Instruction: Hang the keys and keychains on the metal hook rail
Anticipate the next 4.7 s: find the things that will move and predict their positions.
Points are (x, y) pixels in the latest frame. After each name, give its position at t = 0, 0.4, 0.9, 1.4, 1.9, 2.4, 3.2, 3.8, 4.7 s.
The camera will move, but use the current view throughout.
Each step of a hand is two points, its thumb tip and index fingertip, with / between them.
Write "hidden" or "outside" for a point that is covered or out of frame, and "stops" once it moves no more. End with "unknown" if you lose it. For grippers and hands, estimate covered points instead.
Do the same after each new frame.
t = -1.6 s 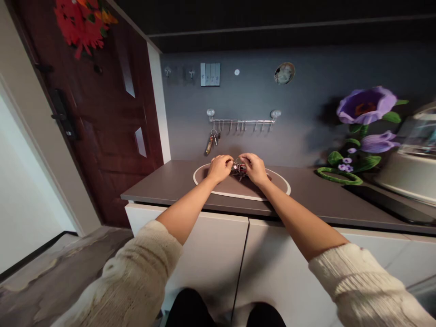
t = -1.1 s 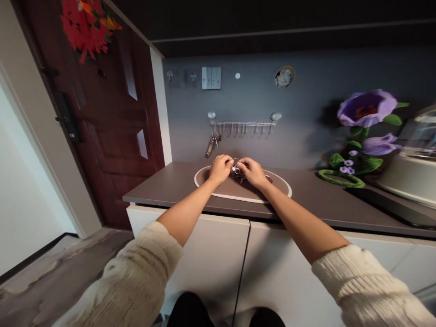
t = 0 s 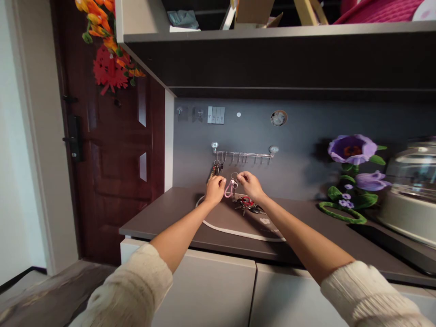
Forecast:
keys with pink loop keychain: (231, 187) (230, 177) (223, 169) (223, 170) stops
left hand: (224, 180)/(226, 183) (218, 183)/(220, 187) (220, 185)/(222, 189) (220, 185)/(221, 190) (220, 186)/(221, 190) (223, 188)/(223, 191) (232, 194)/(233, 198) (234, 199)/(236, 202) (236, 196)/(238, 199)
right hand: (238, 176)/(238, 179) (236, 166)/(236, 169) (229, 158)/(228, 161) (228, 159)/(226, 162) (231, 164)/(228, 166) (240, 186)/(238, 187) (243, 206)/(243, 207) (243, 201)/(242, 203) (242, 198)/(242, 201)

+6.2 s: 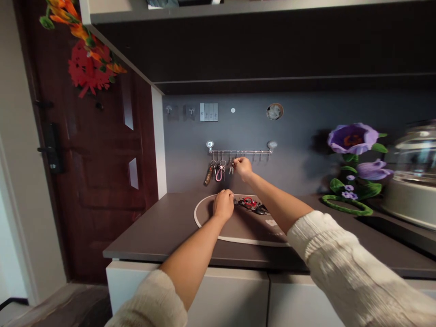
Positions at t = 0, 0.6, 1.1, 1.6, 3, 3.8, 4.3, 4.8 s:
left hand: (231, 194)/(234, 198) (232, 195)/(234, 198) (231, 195)/(234, 197) (231, 196)/(234, 199) (233, 203)/(235, 205) (237, 194)/(238, 195) (240, 192)/(238, 193) (241, 191)/(240, 191)
right hand: (234, 159)/(232, 163) (232, 159)/(230, 161) (234, 164)/(232, 165) (240, 169)/(239, 169) (248, 197)/(244, 196) (243, 197)/(240, 195) (243, 193)/(242, 196) (245, 191)/(243, 194)

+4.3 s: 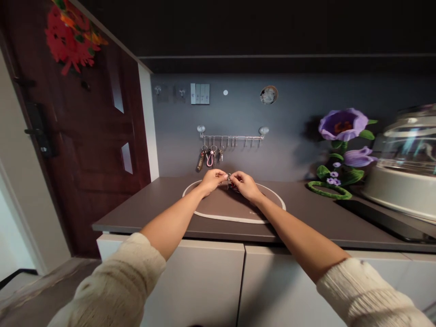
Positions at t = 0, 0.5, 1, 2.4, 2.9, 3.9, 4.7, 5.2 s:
small silver key set: (229, 180) (230, 178) (234, 159) (228, 154) stops
right hand: (231, 177)/(230, 180) (233, 174)/(232, 177) (236, 156)/(236, 158) (229, 148)/(228, 151) (230, 150)/(230, 153) (241, 172)/(239, 174) (239, 177)/(236, 178) (234, 176)/(232, 175)

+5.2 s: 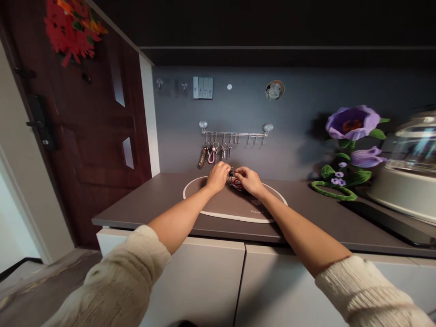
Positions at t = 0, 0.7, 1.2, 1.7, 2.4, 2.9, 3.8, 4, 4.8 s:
small black-headed key: (231, 174) (231, 173) (233, 172) (238, 165) (236, 147) (235, 147) stops
left hand: (228, 168)/(231, 171) (228, 167)/(230, 170) (230, 168)/(232, 171) (228, 170)/(230, 173) (230, 174)/(231, 177) (230, 174)/(231, 177) (229, 174)/(230, 177) (230, 174)/(230, 177) (237, 180)/(233, 182)
right hand: (236, 174)/(234, 172) (234, 170)/(233, 170) (236, 171)/(235, 172) (242, 164)/(240, 165) (240, 145)/(238, 145) (238, 145)/(237, 145) (241, 149)/(239, 150) (245, 148)/(242, 150) (248, 174)/(246, 176)

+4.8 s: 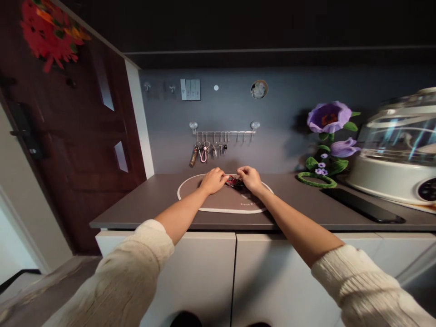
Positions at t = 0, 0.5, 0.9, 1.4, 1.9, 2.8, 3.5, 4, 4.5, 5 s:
keys with red strap keychain: (232, 182) (230, 180) (230, 177) (228, 176) (227, 176) (231, 172) (238, 157) (235, 149) (230, 147) (230, 148)
left hand: (228, 176)/(225, 178) (225, 176)/(226, 177) (226, 171)/(227, 172) (226, 168)/(227, 169) (224, 165)/(226, 167) (224, 165)/(224, 168) (225, 173)/(225, 177) stops
right hand: (238, 170)/(236, 172) (235, 175)/(232, 176) (235, 175)/(232, 176) (230, 174)/(225, 173) (227, 175)/(223, 173) (230, 170)/(228, 171) (237, 153)/(235, 155) (234, 145)/(231, 145) (228, 143)/(228, 144) (229, 146)/(229, 146)

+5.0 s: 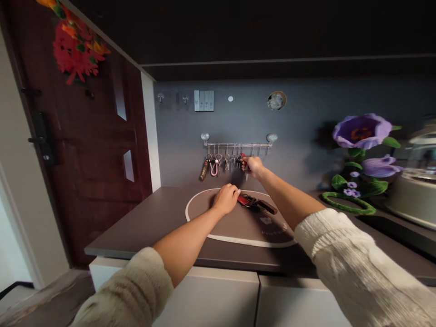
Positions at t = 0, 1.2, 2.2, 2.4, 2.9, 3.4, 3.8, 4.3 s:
dark keys on a metal ring: (253, 204) (253, 204) (249, 199) (248, 199) (249, 198) (244, 194) (246, 195) (248, 198)
left hand: (239, 190)/(239, 196) (245, 201)/(246, 202) (245, 201)/(246, 203) (246, 197)/(246, 199) (244, 190)/(245, 192) (239, 185)/(240, 187) stops
right hand: (243, 159)/(242, 160) (251, 180)/(250, 178) (252, 196)/(247, 194) (251, 194)/(246, 193) (249, 188)/(243, 188) (247, 188)/(243, 187) (246, 192)/(243, 191) (247, 194)/(244, 195)

